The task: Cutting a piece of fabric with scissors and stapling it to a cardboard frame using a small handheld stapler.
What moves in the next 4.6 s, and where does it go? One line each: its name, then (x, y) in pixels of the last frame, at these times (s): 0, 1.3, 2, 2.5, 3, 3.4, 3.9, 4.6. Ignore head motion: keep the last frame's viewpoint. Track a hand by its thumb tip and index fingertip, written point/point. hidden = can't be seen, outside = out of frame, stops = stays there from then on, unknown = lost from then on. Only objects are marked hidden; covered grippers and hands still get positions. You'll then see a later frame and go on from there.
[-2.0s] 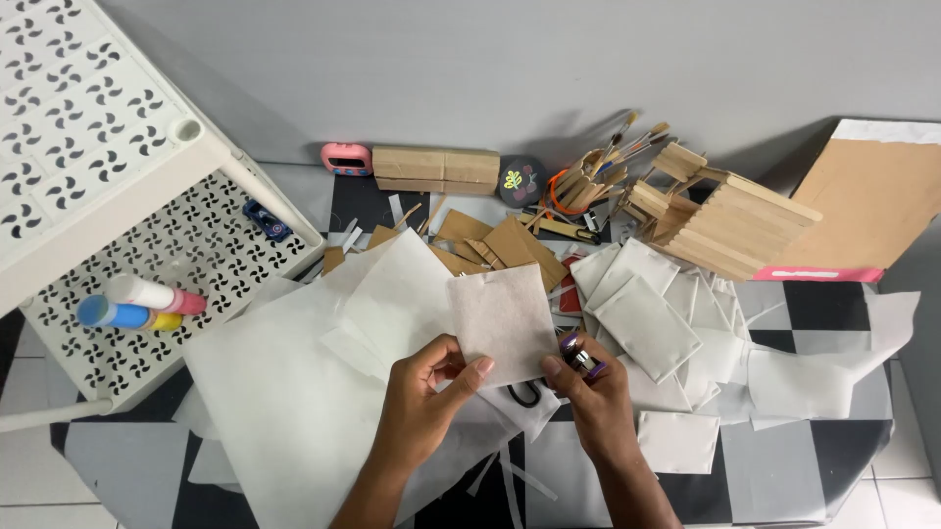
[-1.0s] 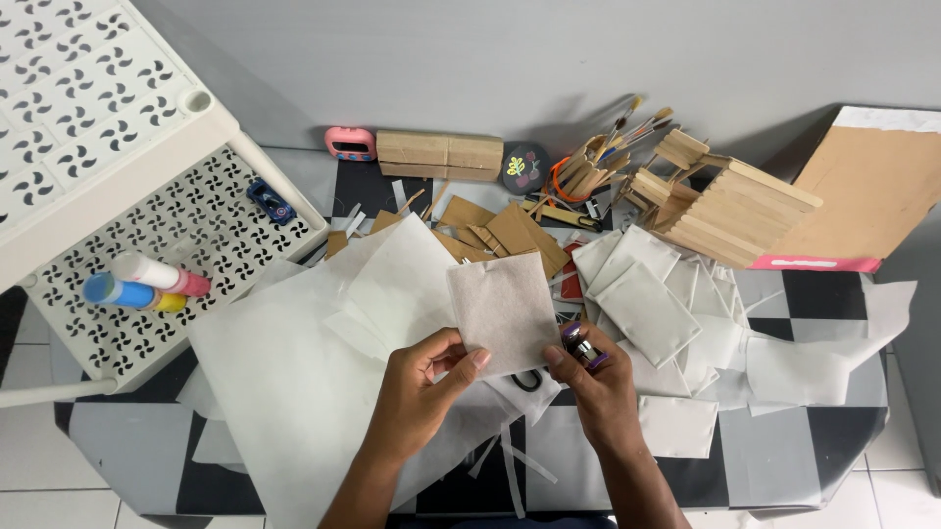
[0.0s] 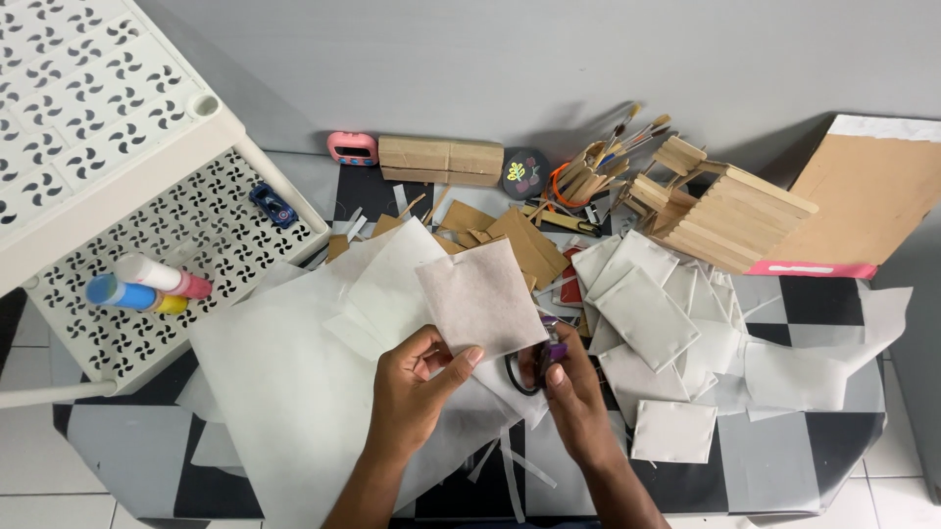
fabric-covered cardboard rectangle: (479, 301) (496, 312) (495, 312) (479, 324) (459, 310) (474, 319) (479, 325) (478, 327)
small purple stapler: (551, 350) (519, 373) (514, 365) (503, 366) (530, 364) (517, 378) (532, 374) (534, 369)
left hand: (477, 361)/(470, 364) (496, 371)/(484, 368) (491, 378)/(482, 335) (491, 375)/(496, 367) (461, 351)/(469, 336) (478, 361)/(482, 346) (480, 368)/(484, 353) (482, 369)/(486, 361)
right hand: (550, 365)/(529, 328) (516, 378)/(507, 348) (514, 371)/(509, 358) (499, 373)/(495, 367) (533, 365)/(521, 345) (518, 373)/(502, 365) (534, 373)/(521, 361) (538, 372)/(526, 353)

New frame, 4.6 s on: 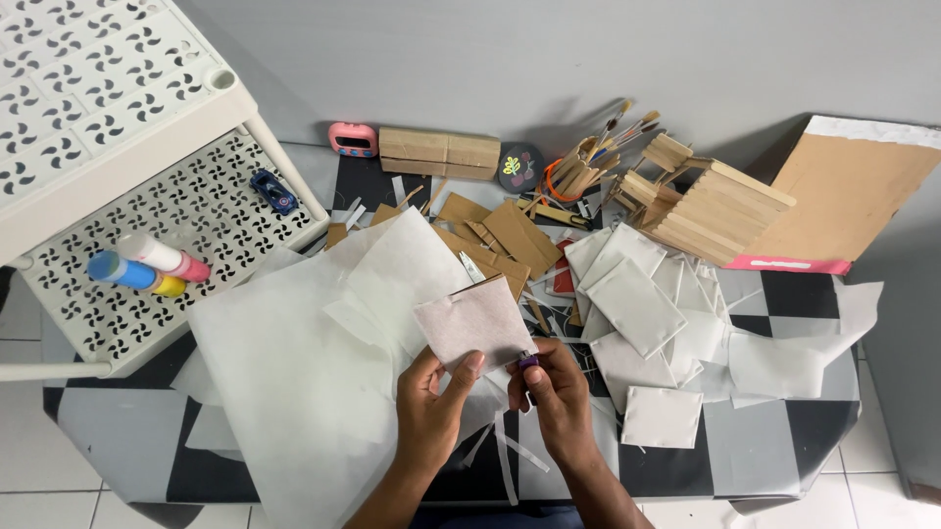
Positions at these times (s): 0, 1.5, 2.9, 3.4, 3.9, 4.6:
fabric-covered cardboard rectangle: (475, 325) (482, 323) (513, 325) (504, 327) (514, 327) (471, 301)
small purple stapler: (528, 367) (494, 383) (500, 375) (510, 376) (541, 360) (531, 362)
left hand: (479, 365)/(482, 358) (468, 357)/(468, 354) (514, 393)/(513, 356) (479, 354)/(474, 331) (492, 367)/(481, 360) (471, 355)/(474, 346)
right hand: (532, 369)/(519, 352) (497, 390)/(491, 357) (506, 387)/(501, 364) (509, 383)/(512, 381) (543, 381)/(540, 350) (536, 375)/(527, 343)

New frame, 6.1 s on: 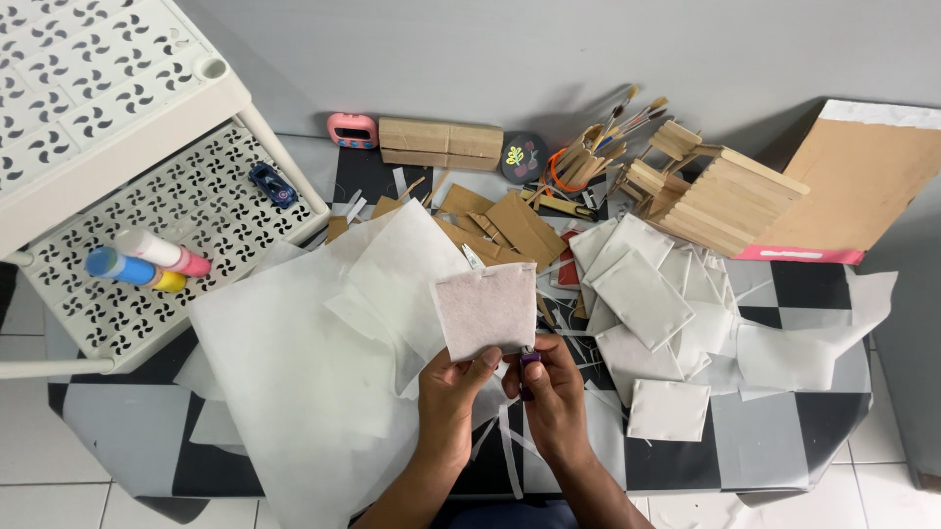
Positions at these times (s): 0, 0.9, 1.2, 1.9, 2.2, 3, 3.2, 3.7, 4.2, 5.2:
fabric-covered cardboard rectangle: (485, 310) (501, 312) (503, 314) (503, 317) (500, 314) (458, 342) (491, 375) (465, 295) (459, 260) (460, 264)
small purple stapler: (529, 364) (502, 376) (497, 376) (496, 372) (494, 368) (532, 372) (548, 386) (522, 322) (477, 298) (473, 302)
left hand: (496, 358)/(498, 344) (481, 351)/(473, 356) (484, 355)/(476, 358) (485, 357)/(478, 358) (483, 354)/(473, 354) (431, 367)/(436, 348) (456, 391)/(466, 375) (460, 345)/(460, 325) (460, 299)/(453, 290) (459, 301)/(450, 279)
right hand: (533, 366)/(521, 348) (503, 388)/(500, 355) (500, 388)/(495, 362) (498, 386)/(497, 363) (495, 377)/(495, 375) (524, 395)/(523, 367) (514, 393)/(535, 373) (489, 329)/(493, 312) (479, 302)/(471, 291) (473, 307)/(471, 301)

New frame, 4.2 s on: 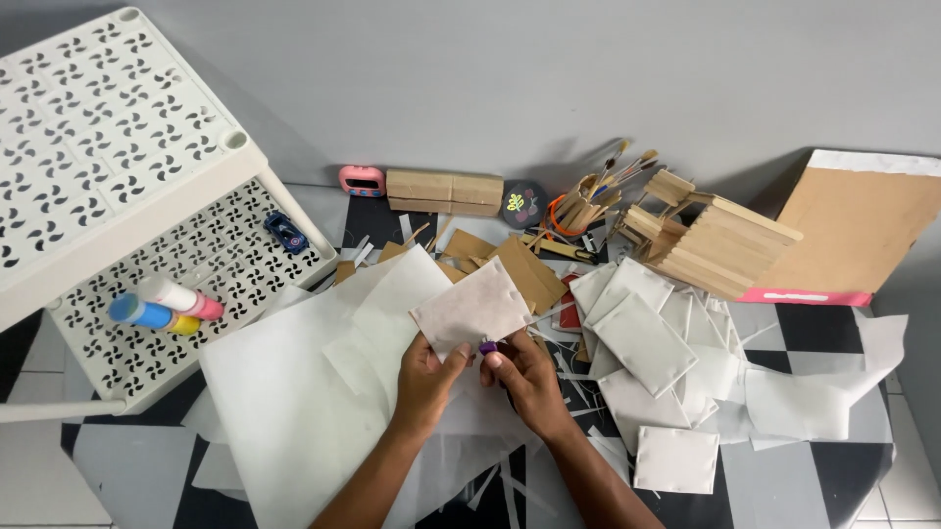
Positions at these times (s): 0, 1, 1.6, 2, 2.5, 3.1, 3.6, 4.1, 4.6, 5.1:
fabric-covered cardboard rectangle: (470, 310) (472, 314) (477, 319) (481, 322) (484, 319) (484, 331) (489, 332) (485, 332) (506, 332) (479, 328)
small purple stapler: (488, 348) (484, 352) (490, 356) (495, 356) (497, 353) (496, 355) (559, 334) (549, 353) (561, 351) (528, 353)
left hand: (471, 349)/(464, 339) (471, 350)/(462, 327) (460, 343)/(469, 344) (461, 347)/(470, 343) (472, 347)/(473, 333) (511, 369)/(498, 344) (470, 359)/(461, 323) (481, 361)/(468, 320) (494, 382)/(473, 327) (474, 365)/(459, 327)
right hand: (490, 353)/(482, 340) (484, 357)/(482, 350) (489, 360)/(485, 356) (496, 362)/(490, 353) (500, 360)/(493, 349) (500, 362)/(495, 353) (545, 349)/(552, 325) (519, 358)/(533, 345) (532, 353)/(549, 352) (526, 362)/(515, 347)

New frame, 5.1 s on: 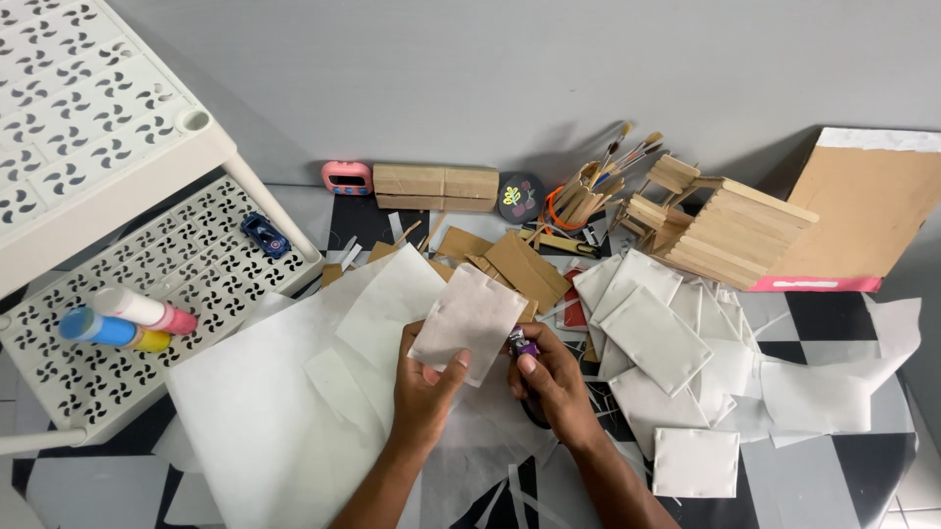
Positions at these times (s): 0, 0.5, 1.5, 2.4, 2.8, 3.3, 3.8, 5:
fabric-covered cardboard rectangle: (468, 323) (474, 329) (486, 325) (484, 324) (486, 325) (492, 329) (433, 304) (420, 281)
small purple stapler: (523, 347) (508, 358) (507, 363) (504, 363) (505, 362) (511, 357) (484, 398) (479, 408)
black-handled scissors: (532, 407) (532, 407) (532, 407) (532, 407) (532, 407) (532, 407) (532, 407) (582, 346)
left hand: (464, 364)/(446, 323) (465, 370)/(448, 324) (464, 361)/(465, 335) (460, 360)/(463, 335) (462, 361)/(463, 333) (469, 364)/(468, 347) (440, 344)/(420, 314) (441, 340)/(415, 289)
right hand: (522, 357)/(509, 342) (506, 368)/(503, 352) (506, 376)/(503, 356) (501, 377)/(502, 362) (503, 374)/(504, 361) (507, 366)/(510, 360) (461, 412)/(470, 372) (542, 405)/(545, 349)

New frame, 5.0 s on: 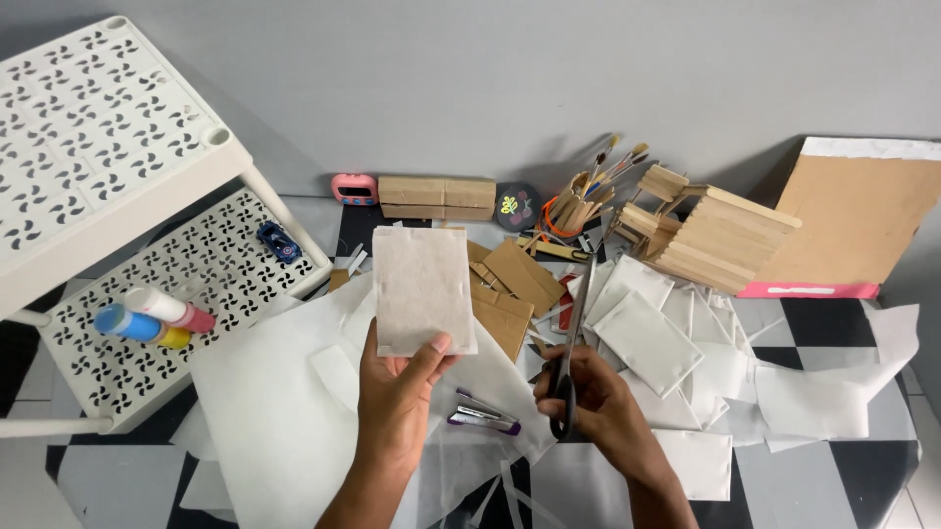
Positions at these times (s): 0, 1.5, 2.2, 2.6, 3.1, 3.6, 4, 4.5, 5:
fabric-covered cardboard rectangle: (423, 291) (432, 305) (445, 314) (453, 322) (466, 333) (474, 338) (480, 344) (489, 354) (474, 362)
black-handled scissors: (570, 350) (497, 407) (502, 405) (505, 402) (515, 392) (521, 387) (525, 382) (534, 373) (576, 338)
left hand: (441, 345)/(420, 299) (469, 363)/(420, 317) (480, 373)/(436, 325) (484, 382)/(441, 330) (494, 391)/(461, 344) (498, 397)/(469, 348) (500, 402)/(471, 350) (507, 409)/(479, 363) (474, 425)/(438, 353)
right hand: (539, 410)/(544, 357) (502, 467)/(466, 402) (493, 461)/(477, 383) (489, 459)/(478, 391) (495, 448)/(493, 431) (491, 442)/(503, 376) (495, 438)/(510, 370) (507, 427)/(517, 368) (526, 380)/(543, 333)

